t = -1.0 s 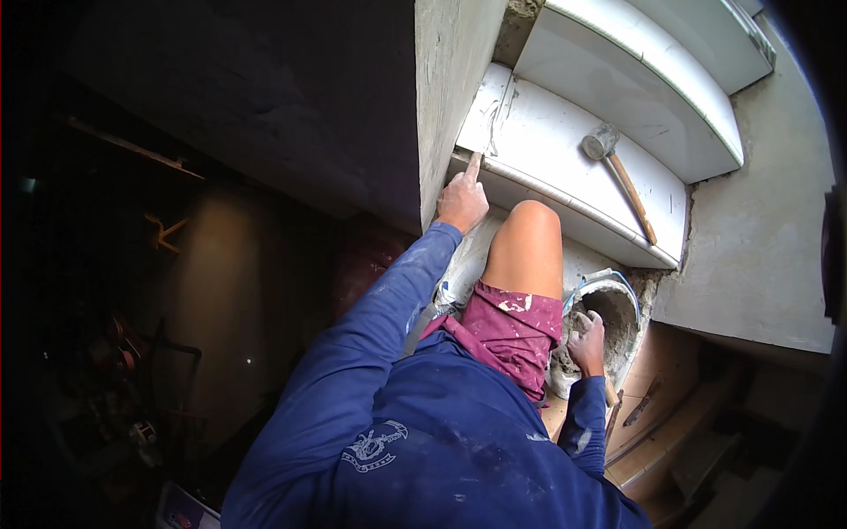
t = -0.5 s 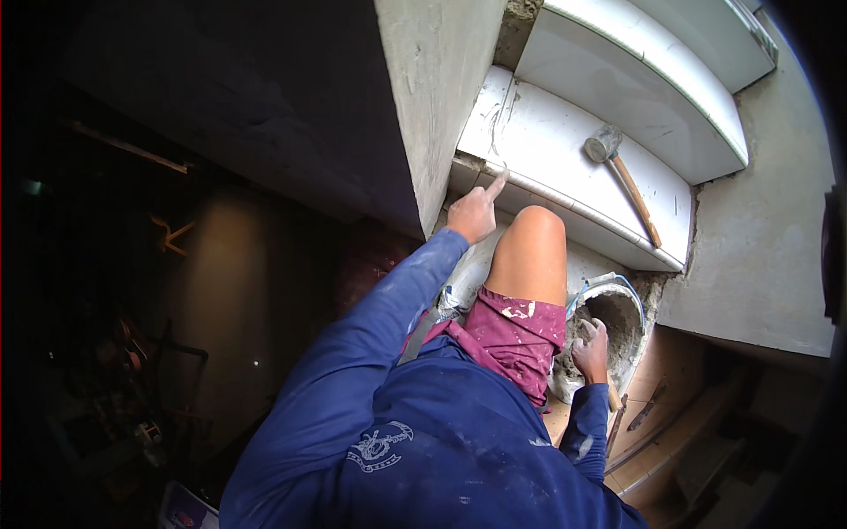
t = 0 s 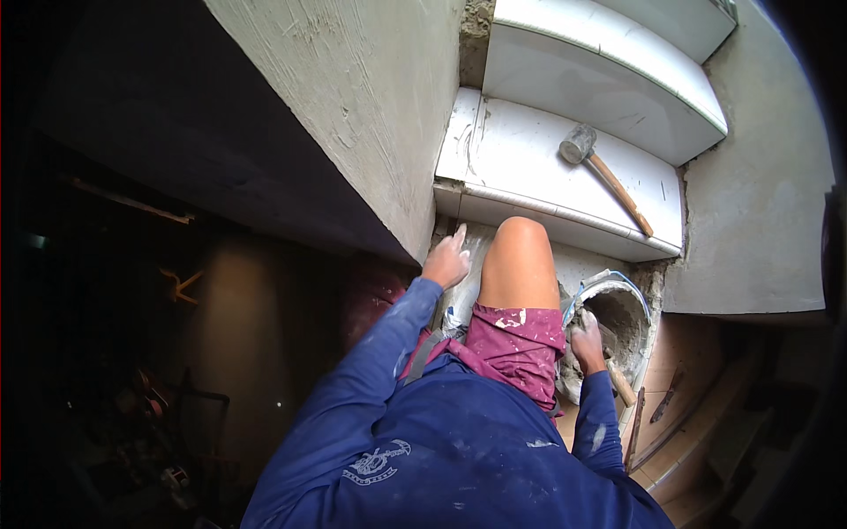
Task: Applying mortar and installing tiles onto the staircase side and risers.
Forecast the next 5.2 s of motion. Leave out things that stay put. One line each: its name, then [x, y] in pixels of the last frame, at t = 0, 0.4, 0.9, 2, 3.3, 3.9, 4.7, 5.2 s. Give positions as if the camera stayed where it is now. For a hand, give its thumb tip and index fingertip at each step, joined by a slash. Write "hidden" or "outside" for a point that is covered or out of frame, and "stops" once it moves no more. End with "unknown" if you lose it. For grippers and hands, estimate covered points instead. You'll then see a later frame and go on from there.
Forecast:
left hand: [466, 253]/[462, 223] [451, 272]/[446, 257] [459, 270]/[454, 257] [453, 175]/[453, 180] [446, 173]/[450, 176] [455, 171]/[458, 177] stops
right hand: [576, 326]/[582, 312] [581, 294]/[570, 303] [571, 389]/[586, 371] [563, 391]/[571, 381] [516, 175]/[514, 159] [486, 105]/[473, 94] [490, 114]/[487, 112] [496, 184]/[475, 167]

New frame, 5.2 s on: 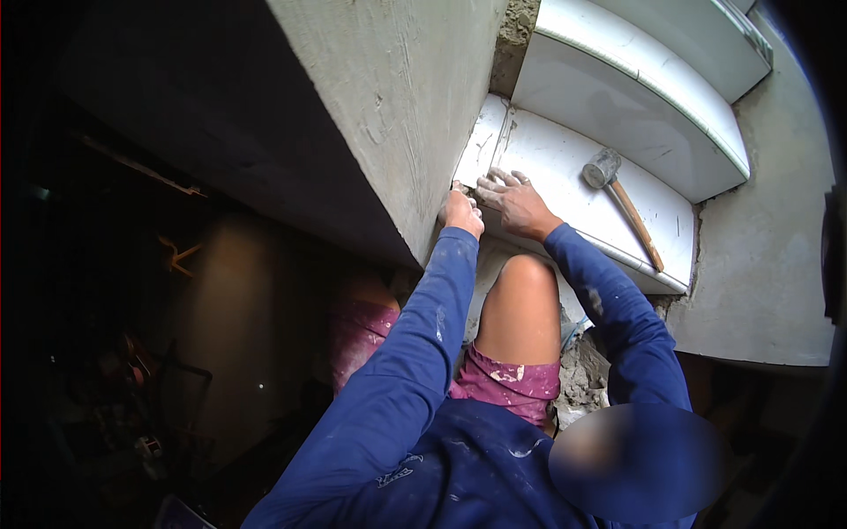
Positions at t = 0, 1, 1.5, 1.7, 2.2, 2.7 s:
small lump of grey mortar: hidden [534, 223] [533, 222] [535, 223] [538, 225] [561, 222]
left hand: [454, 183]/[460, 184] [474, 240]/[454, 210] [486, 242]/[467, 198] [483, 233]/[461, 196] [490, 227]/[472, 204] [510, 232]/[517, 217]
right hand: [504, 204]/[483, 181] [528, 227]/[538, 200] [528, 233]/[536, 208] [529, 233]/[536, 208] [532, 233]/[537, 210] [557, 229]/[562, 210]

